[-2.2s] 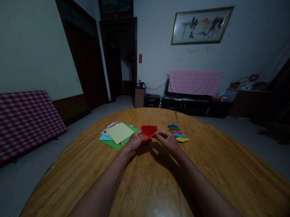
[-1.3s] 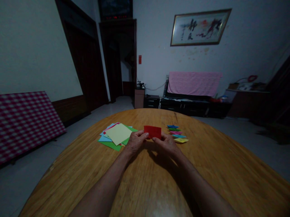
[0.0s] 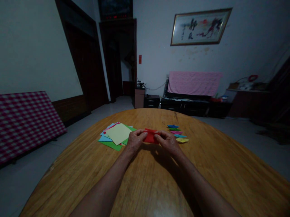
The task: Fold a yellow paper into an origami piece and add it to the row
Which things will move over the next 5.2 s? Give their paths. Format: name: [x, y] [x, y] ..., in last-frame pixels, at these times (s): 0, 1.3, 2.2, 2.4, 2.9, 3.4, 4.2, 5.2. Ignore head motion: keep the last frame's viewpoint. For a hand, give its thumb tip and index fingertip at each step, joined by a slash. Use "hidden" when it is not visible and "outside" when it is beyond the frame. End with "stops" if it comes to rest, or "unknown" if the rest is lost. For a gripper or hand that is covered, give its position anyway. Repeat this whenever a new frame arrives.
red origami paper: [150, 136] [151, 137] [150, 138] [151, 138] [150, 139] [154, 149] stops
left hand: [148, 133]/[148, 133] [148, 133]/[146, 127] [148, 134]/[147, 133] [148, 134]/[147, 133] [147, 135]/[147, 135] [146, 144]/[147, 146] [146, 146]/[148, 144] [153, 150]/[152, 150]
right hand: [156, 135]/[153, 136] [155, 135]/[155, 128] [156, 136]/[154, 137] [157, 136]/[154, 138] [157, 137]/[154, 139] [160, 145]/[158, 148] [157, 146]/[154, 147] [158, 149]/[154, 147]

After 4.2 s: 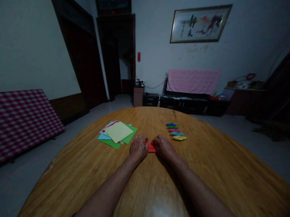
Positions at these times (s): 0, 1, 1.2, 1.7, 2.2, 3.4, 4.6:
left hand: [145, 143]/[147, 141] [151, 148]/[150, 148] [151, 149]/[151, 147] [146, 151]/[151, 145] [149, 151]/[149, 144] [148, 151]/[149, 142] [148, 152]/[147, 142]
right hand: [156, 143]/[153, 144] [156, 147]/[153, 145] [156, 148]/[152, 145] [156, 149]/[152, 145] [155, 149]/[152, 145] [160, 152]/[155, 143] [159, 151]/[156, 141]

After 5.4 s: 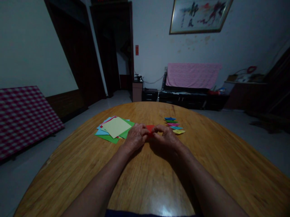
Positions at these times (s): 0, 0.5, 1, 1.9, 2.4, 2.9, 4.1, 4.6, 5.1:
red origami paper: [150, 130] [154, 129] [157, 127] [153, 133] [153, 138] [157, 141] [158, 143] [157, 143] [156, 145]
left hand: [147, 135]/[150, 135] [149, 134]/[151, 134] [148, 136]/[153, 135] [147, 134]/[149, 131] [148, 132]/[151, 132] [147, 135]/[156, 132] [150, 137]/[157, 136] [151, 142]/[154, 139] unknown
right hand: [155, 138]/[152, 137] [157, 129]/[156, 124] [159, 125]/[158, 125] [157, 128]/[156, 126] [155, 132]/[155, 133] [156, 131]/[156, 134] [157, 132]/[159, 136] [158, 133]/[160, 137] [154, 133]/[155, 138]

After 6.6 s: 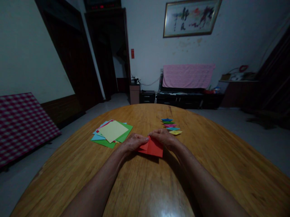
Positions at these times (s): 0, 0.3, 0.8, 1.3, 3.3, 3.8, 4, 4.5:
left hand: [148, 138]/[143, 146] [148, 139]/[143, 147] [149, 140]/[142, 146] [148, 139]/[143, 146] [147, 151]/[146, 154] [146, 148]/[148, 151] stops
right hand: [150, 135]/[152, 140] [152, 131]/[151, 138] [150, 138]/[154, 143] [151, 138]/[155, 143] [153, 142]/[151, 143] [156, 141]/[153, 142] [156, 142]/[152, 143] [153, 144]/[153, 143]

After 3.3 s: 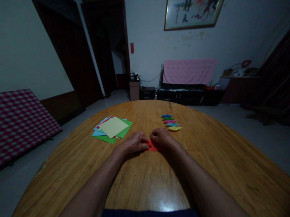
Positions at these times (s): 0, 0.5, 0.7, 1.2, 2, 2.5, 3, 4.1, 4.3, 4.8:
left hand: [147, 146]/[146, 149] [146, 143]/[148, 146] [146, 143]/[148, 147] [147, 144]/[150, 147] [148, 146]/[150, 148] [149, 146]/[151, 148] [150, 147]/[149, 150] [143, 149]/[147, 152] [142, 151]/[147, 153] [137, 155]/[142, 157]

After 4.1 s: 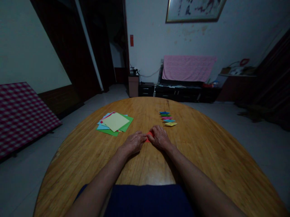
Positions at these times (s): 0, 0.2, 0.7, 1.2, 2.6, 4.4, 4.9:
left hand: [143, 141]/[147, 144] [142, 142]/[146, 144] [138, 146]/[142, 148] [145, 141]/[147, 140] [148, 136]/[147, 131] unknown
right hand: [149, 134]/[151, 132] [149, 134]/[151, 132] [149, 135]/[151, 132] [150, 134]/[151, 132] [155, 133]/[155, 131] [152, 130]/[151, 129] [150, 132]/[148, 132]

